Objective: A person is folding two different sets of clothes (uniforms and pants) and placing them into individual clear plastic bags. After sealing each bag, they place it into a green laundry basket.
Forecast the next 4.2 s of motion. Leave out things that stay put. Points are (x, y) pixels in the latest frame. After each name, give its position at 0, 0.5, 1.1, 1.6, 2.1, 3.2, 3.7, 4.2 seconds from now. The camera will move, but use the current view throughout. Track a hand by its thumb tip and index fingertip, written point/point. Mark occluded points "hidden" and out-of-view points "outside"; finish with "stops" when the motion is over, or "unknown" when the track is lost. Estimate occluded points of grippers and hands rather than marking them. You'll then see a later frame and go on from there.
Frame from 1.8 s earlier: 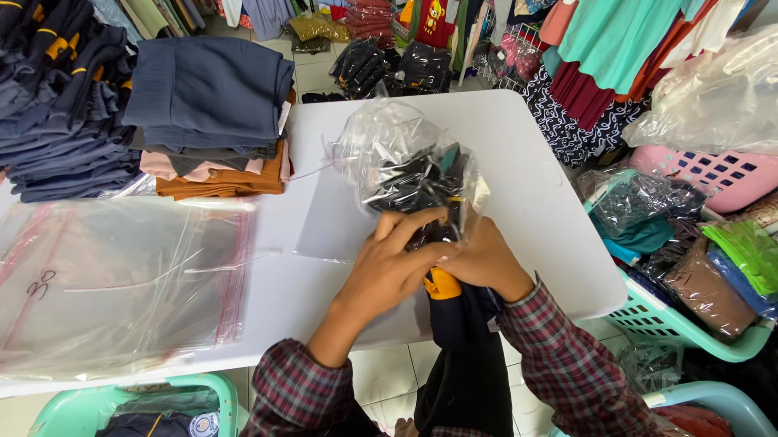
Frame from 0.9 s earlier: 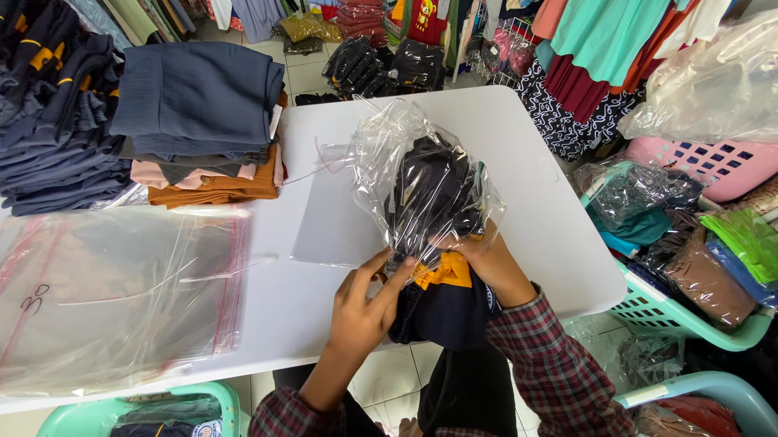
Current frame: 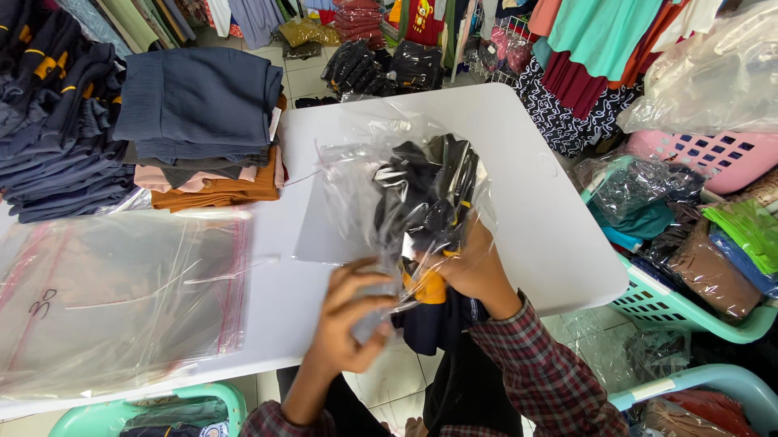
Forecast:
folded navy uniform with yellow stripe: (434, 243) (432, 226) (425, 237) (408, 250) (410, 237) (429, 229) (427, 226) (426, 238)
clear plastic bag: (413, 206) (411, 203) (401, 228) (391, 239) (395, 215) (372, 178) (365, 181) (379, 175)
left hand: (389, 323)/(397, 304) (339, 171)/(338, 167) (250, 142)/(318, 147) (355, 156)/(371, 172) (304, 211)/(312, 211) (295, 167)/(293, 165) (261, 183)/(224, 168) (371, 239)/(375, 234)
right hand: (413, 250)/(428, 224) (418, 257)/(442, 196) (426, 276)/(426, 212) (430, 306)/(420, 199) (411, 287)/(419, 199) (428, 266)/(423, 214) (423, 265)/(433, 200) (387, 242)/(410, 220)

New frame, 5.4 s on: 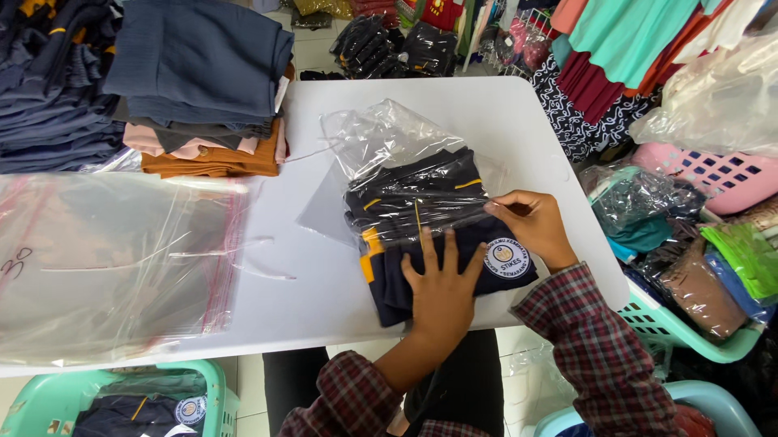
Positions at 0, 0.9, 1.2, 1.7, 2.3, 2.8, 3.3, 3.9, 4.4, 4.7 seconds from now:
folded navy uniform with yellow stripe: (432, 237) (426, 234) (422, 233) (421, 231) (402, 164) (401, 149) (391, 158) (395, 159) (404, 174) (403, 173)
clear plastic bag: (407, 174) (418, 175) (413, 171) (409, 172) (390, 182) (382, 180) (384, 198) (391, 195) (396, 208) (405, 209)
left hand: (467, 289)/(483, 245) (363, 231)/(354, 212) (350, 220)/(347, 221) (345, 222)/(339, 202) (297, 138)/(306, 139) (296, 135)/(304, 136) (290, 126)/(284, 120) (358, 197)/(352, 200) (368, 197)/(365, 203) (359, 192)/(363, 187)
right hand: (486, 205)/(487, 201) (467, 252)/(473, 222) (479, 218)/(495, 228) (466, 176)/(481, 194) (486, 119)/(480, 122) (466, 128)/(454, 119) (471, 134)/(461, 87) (480, 153)/(479, 149) (482, 166)/(491, 180) (493, 147)/(494, 150)

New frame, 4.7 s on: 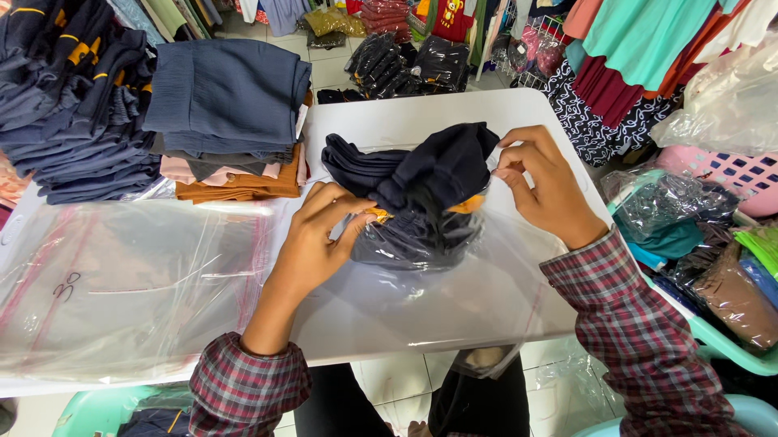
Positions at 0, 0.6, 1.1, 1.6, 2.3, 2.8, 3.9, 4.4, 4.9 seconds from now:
folded navy uniform with yellow stripe: (413, 194) (414, 202) (411, 185) (413, 191) (411, 239) (407, 260) (419, 244) (444, 191) (477, 185)
clear plastic bag: (416, 228) (415, 230) (411, 189) (413, 191) (411, 239) (407, 260) (419, 244) (444, 191) (477, 185)
clear plastic bag: (432, 297) (432, 297) (432, 297) (432, 297) (432, 297) (432, 297) (432, 297) (424, 291) (358, 250)
left hand: (372, 214)/(375, 209) (371, 180)/(370, 172) (353, 183)/(337, 152) (369, 179)/(352, 147) (358, 170)/(332, 168) (359, 190)/(351, 188) (397, 348)/(388, 336) (408, 296)/(412, 275) (314, 242)/(327, 230)
right hand: (500, 164)/(501, 167) (488, 153)/(483, 142) (496, 114)/(491, 114) (469, 175)/(472, 145) (437, 174)/(446, 177) (435, 169)/(435, 183) (471, 160)/(461, 174) (528, 122)/(508, 136) (559, 123)/(543, 130)

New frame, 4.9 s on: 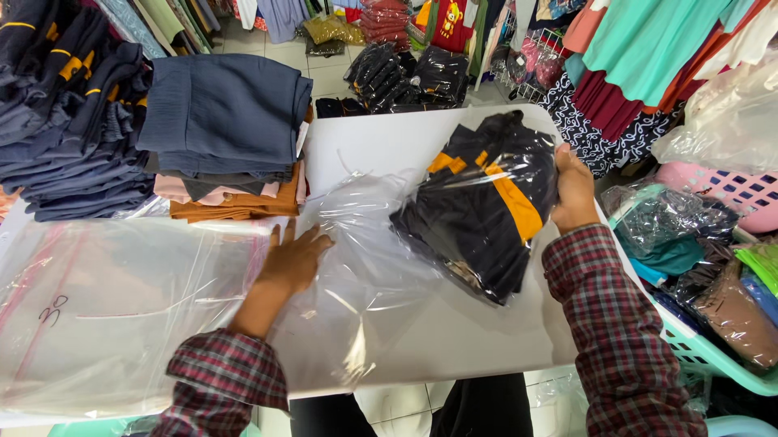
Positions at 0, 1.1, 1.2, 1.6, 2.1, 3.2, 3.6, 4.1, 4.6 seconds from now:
folded navy uniform with yellow stripe: (480, 204) (427, 239) (403, 251) (390, 254) (399, 256) (393, 259) stops
clear plastic bag: (480, 204) (427, 239) (403, 251) (390, 254) (399, 256) (393, 259) stops
clear plastic bag: (359, 273) (257, 275) stops
left hand: (312, 261)/(326, 248) (389, 229)/(359, 207) (356, 229)/(337, 203) (417, 193)/(423, 184) (418, 175)/(422, 180) (346, 196)/(337, 196) (350, 217)/(331, 210) (331, 204)/(321, 206) (339, 208)/(329, 203)
right hand: (565, 144)/(548, 151) (494, 200)/(479, 193) (483, 221)/(468, 199) (454, 208)/(448, 203) (436, 212)/(432, 191) (446, 216)/(450, 190) (435, 220)/(437, 200) (416, 210)/(411, 183) (419, 193)/(420, 184)

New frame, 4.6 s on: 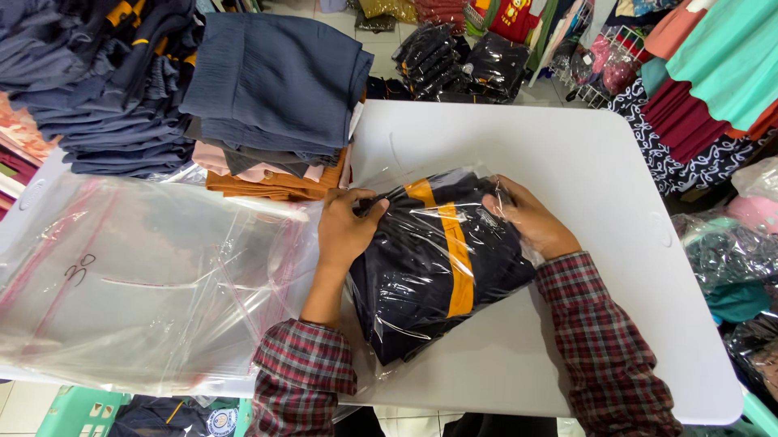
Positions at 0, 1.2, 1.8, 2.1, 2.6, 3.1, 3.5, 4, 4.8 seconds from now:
folded navy uniform with yellow stripe: (435, 261) (451, 259) (443, 257) (434, 249) (408, 251) (407, 266) (422, 267) (417, 265) (440, 297)
clear plastic bag: (435, 261) (451, 265) (448, 271) (439, 258) (417, 260) (411, 267) (425, 268) (420, 265) (439, 297)
left hand: (384, 200)/(373, 193) (436, 221)/(424, 191) (510, 299)/(503, 296) (515, 307)/(515, 305) (516, 297)/(514, 291) (449, 226)/(450, 221) (448, 237)/(446, 222) (436, 224)/(427, 214) (431, 206)/(380, 191)
right hand: (477, 197)/(477, 186) (483, 301)/(516, 274) (516, 278)/(491, 283) (480, 260)/(476, 216) (424, 267)/(430, 205) (425, 265)/(425, 258) (425, 263)/(423, 248) (492, 254)/(473, 237) (524, 259)/(539, 262)

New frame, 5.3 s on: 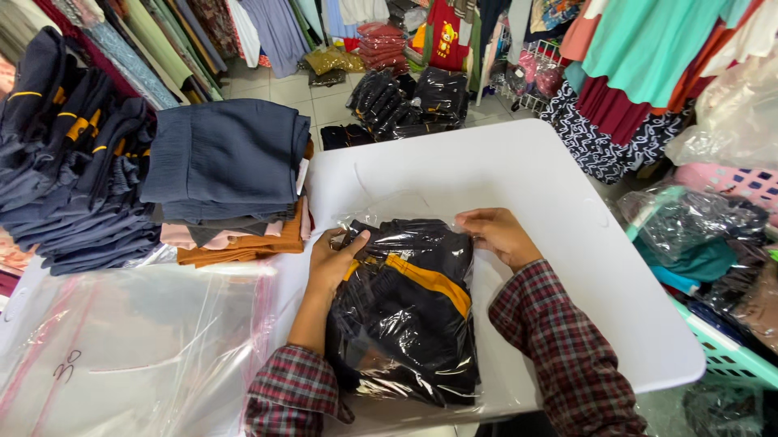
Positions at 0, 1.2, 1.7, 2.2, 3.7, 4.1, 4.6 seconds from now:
clear plastic bag: (401, 306) (403, 287) (409, 288) (412, 284) (410, 286) stops
left hand: (367, 232)/(345, 231) (339, 213)/(333, 219) (444, 200)/(445, 195) (455, 200)/(461, 198) (419, 181)/(421, 177) (399, 197)/(398, 191) (375, 172)/(377, 179)
right hand: (458, 220)/(459, 217) (448, 203)/(454, 205) (461, 197)/(458, 196) (465, 204)/(458, 200) (469, 206)/(463, 203) stops

